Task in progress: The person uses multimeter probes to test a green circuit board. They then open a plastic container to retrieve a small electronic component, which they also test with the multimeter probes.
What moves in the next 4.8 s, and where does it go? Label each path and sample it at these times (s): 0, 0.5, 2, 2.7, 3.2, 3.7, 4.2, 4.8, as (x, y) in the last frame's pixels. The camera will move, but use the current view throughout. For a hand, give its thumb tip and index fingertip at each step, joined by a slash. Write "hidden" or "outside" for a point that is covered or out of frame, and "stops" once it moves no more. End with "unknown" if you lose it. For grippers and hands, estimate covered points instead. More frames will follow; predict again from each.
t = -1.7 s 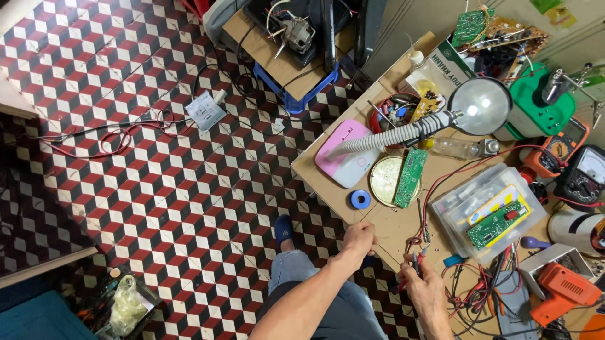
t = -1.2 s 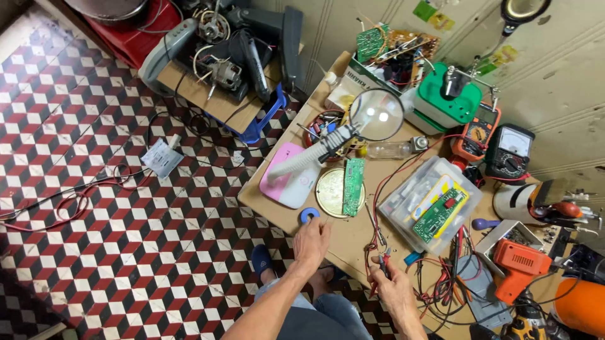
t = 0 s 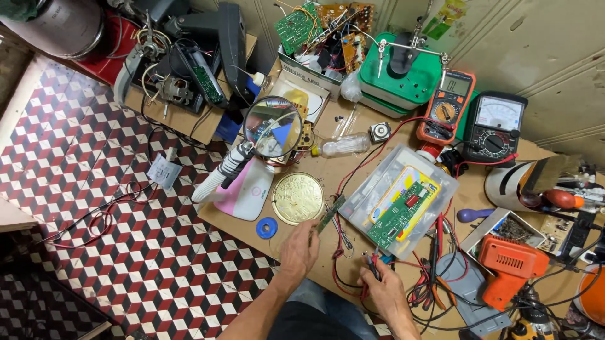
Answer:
narrow green circuit board: (330, 213) (303, 187) stops
green circuit board with red component: (399, 214) (407, 212) (459, 259) stops
plastic box with yellow label: (399, 201) (409, 198) (390, 204) (382, 203) (381, 204) (386, 203) (396, 199) (405, 198)
black multimeter probe: (373, 269) hidden (442, 238) (448, 221) (450, 229) (451, 225) (455, 257) (473, 261)
red multimeter probe: (375, 260) (455, 223) (449, 224) (437, 223) (443, 221) (443, 225) (444, 251) (454, 257)
left hand: (315, 233)/(316, 222) (381, 209)/(383, 197) (365, 189)/(361, 180) (400, 162)/(402, 151) (352, 171)/(343, 169) (362, 226)/(358, 232) (365, 195)/(357, 203) (371, 190)/(355, 202)
right hand: (362, 269)/(362, 260) (389, 223)/(419, 237) (429, 230)/(429, 224) (438, 212)/(436, 216) (440, 219)/(434, 227) (442, 216)/(439, 222) (443, 240)/(434, 245) (460, 241)/(448, 244)

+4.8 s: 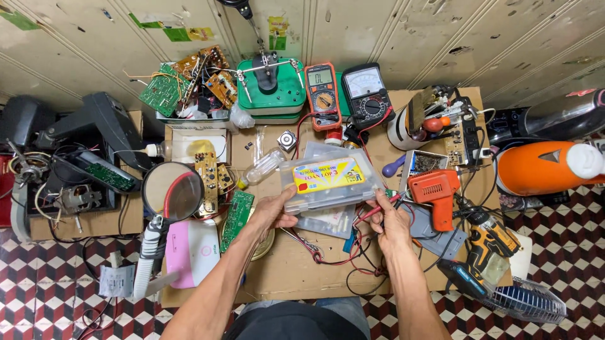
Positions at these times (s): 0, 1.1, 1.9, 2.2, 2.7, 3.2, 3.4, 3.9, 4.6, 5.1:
plastic box with yellow label: (329, 179) (244, 216) (228, 237) (227, 238) (260, 237) (322, 192) (318, 189) (323, 219) stops
clear plastic box of components: (327, 215) (327, 215) (318, 183) (315, 183) (395, 217) (369, 243) (343, 236) (320, 195) (318, 183) (321, 182)
black multimeter probe: (397, 203) (364, 228) (353, 220) (355, 207) (439, 267) (417, 290) (391, 281) (343, 238) (368, 205) (375, 196)
red multimeter probe: (380, 208) (373, 182) stops
left hand: (292, 188)/(290, 205) (227, 256)/(238, 254) (210, 279)/(221, 274) (209, 280)/(219, 275) (233, 275)/(238, 272) (307, 222)/(310, 223) (301, 224)/(296, 222) (279, 229)/(280, 227) (281, 220)/(289, 222) (282, 220)/(294, 222)
right hand: (380, 192)/(375, 200) (353, 222)/(352, 229) (332, 216)/(342, 219) (332, 205)/(337, 214) (415, 259)/(417, 269) (394, 276)/(390, 280) (370, 266)/(361, 270) (329, 232)/(330, 238) (352, 200)/(350, 207) (361, 194)/(364, 198)

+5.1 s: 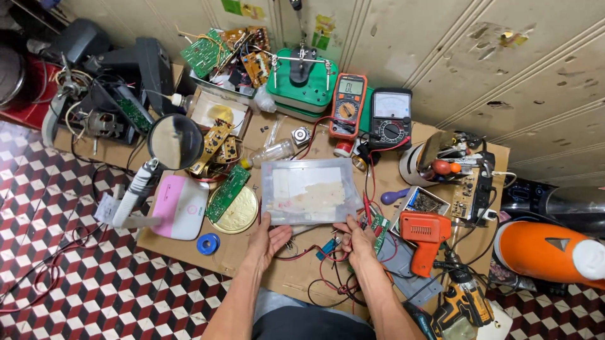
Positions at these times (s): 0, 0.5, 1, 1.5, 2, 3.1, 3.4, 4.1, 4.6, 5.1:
clear plastic box of components: (310, 192) (309, 198) (305, 201) (290, 203) (305, 199) (298, 199) (298, 199) (298, 199) (298, 200) (285, 201)
black multimeter probe: (362, 223) (367, 223) (345, 228) (347, 220) (338, 230) (346, 232) (347, 231) (329, 209) (352, 203) (335, 209)
white paper sheet: hidden hidden hidden (298, 192) (298, 192) (306, 194) (310, 197) (254, 154) (283, 181) (308, 203)
white printed packaging card: hidden hidden hidden hidden (294, 198) (294, 198) (294, 198) (308, 180) (290, 186) (274, 192)
left hand: (265, 214)/(277, 220) (271, 228)/(280, 236) (259, 215)/(240, 209) (238, 197)/(232, 181) (229, 162)/(233, 169) (294, 221)/(293, 191) (282, 217)/(290, 204) (249, 174)/(255, 169) (268, 190)/(268, 183) (309, 232)/(300, 205)
right hand: (350, 216)/(352, 221) (354, 214)/(355, 221) (327, 221)/(330, 232) (328, 214)/(327, 220) (324, 232)/(326, 221) (331, 232)/(331, 231) (334, 231)/(332, 229) (327, 213)/(330, 204) (344, 199)/(349, 202) (329, 207)/(333, 203)

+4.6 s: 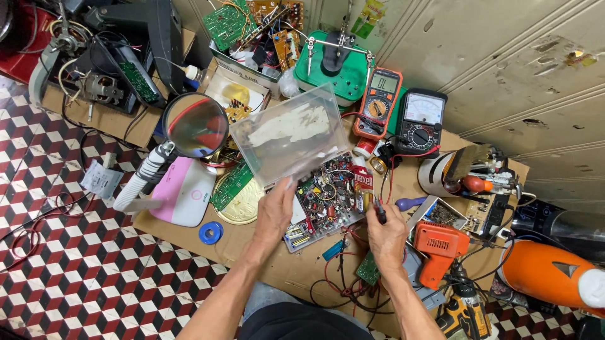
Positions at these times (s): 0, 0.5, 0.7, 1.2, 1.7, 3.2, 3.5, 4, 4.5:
clear plastic box of components: (322, 201) (310, 202) (310, 202) (318, 205) (314, 205) (314, 205) (314, 205) (309, 204) (315, 197)
black multimeter probe: (380, 212) (366, 216) (329, 217) (335, 219) (338, 221) (332, 221) (332, 219) (357, 208) (340, 205)
white paper sheet: (309, 179) (330, 205) (311, 213) (314, 211) (314, 211) (314, 211) (314, 211) (314, 211) (313, 185)
white printed packaging card: (326, 191) (305, 193) (305, 193) (305, 193) (305, 193) (305, 193) (332, 188) (338, 187) (344, 186)
left hand: (293, 187)/(292, 180) (328, 235)/(322, 206) (317, 247)/(311, 230) (278, 218)/(278, 211) (299, 223)/(285, 208) (272, 194)/(261, 168) (274, 143)/(264, 108) (265, 137)/(254, 110) (320, 231)/(316, 204)
right hand: (372, 207)/(377, 210) (358, 214)/(363, 211) (328, 223)/(332, 216) (324, 222)/(329, 208) (325, 224)/(328, 212) (320, 218)/(339, 195) (329, 220)/(337, 204) (356, 211)/(362, 202) (336, 207)/(341, 190)

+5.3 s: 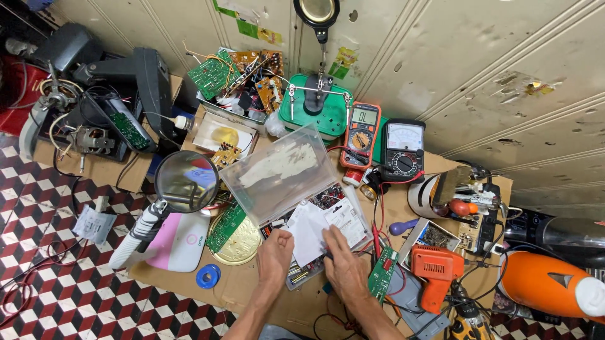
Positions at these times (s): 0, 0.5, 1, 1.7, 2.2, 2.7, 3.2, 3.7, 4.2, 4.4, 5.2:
clear plastic box of components: (315, 231) (318, 235) (315, 234) (319, 233) (314, 225) (313, 219) stops
black multimeter probe: (327, 253) (331, 266) (362, 285) (374, 270) (335, 229) (335, 229) (335, 229) (335, 229) (335, 229) (335, 229) (339, 222)
left hand: (291, 239)/(288, 237) (287, 164)/(262, 136) (280, 151)/(260, 144) (318, 289)/(325, 247) (277, 185)/(275, 152) (306, 111)/(301, 103) (310, 108)/(300, 101) (313, 105)/(307, 100) (322, 120)/(320, 117) (322, 120)/(321, 117) (332, 216)/(330, 214)
right hand: (331, 259)/(326, 229) (332, 274)/(332, 248) (357, 285)/(355, 274) (365, 271)/(360, 272) (360, 184)/(361, 178) (335, 112)/(337, 105) (332, 109)/(335, 106) (332, 104)/(333, 102) (324, 106)/(324, 102) (319, 106)/(320, 101) (342, 122)/(345, 121)

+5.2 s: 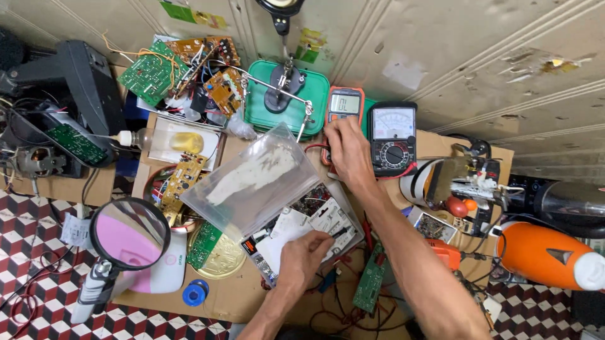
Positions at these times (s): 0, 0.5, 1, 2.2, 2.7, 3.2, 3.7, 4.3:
clear plastic box of components: (301, 232) (301, 232) (301, 232) (313, 254) (312, 252) (311, 256) (314, 253) (360, 272)
black multimeter probe: (337, 233) (358, 242) (335, 239) (344, 302) hidden hidden hidden hidden
red multimeter probe: (368, 234) (369, 222) (371, 219) (380, 253) (380, 253) (380, 253) (380, 253) hidden
left hand: (328, 240)/(325, 236) (360, 240)/(355, 242) (266, 224)/(258, 209) (299, 303)/(302, 277) (329, 314)/(329, 282) (320, 311)/(321, 281) (291, 278)/(287, 267) (292, 279)/(294, 270)
right hand: (328, 131)/(332, 129) (367, 241)/(367, 244) (368, 236)/(360, 238) (344, 314)/(342, 302) (377, 326)/(370, 338) (356, 257)/(355, 261) (336, 262)/(333, 266) (384, 287)/(383, 270)

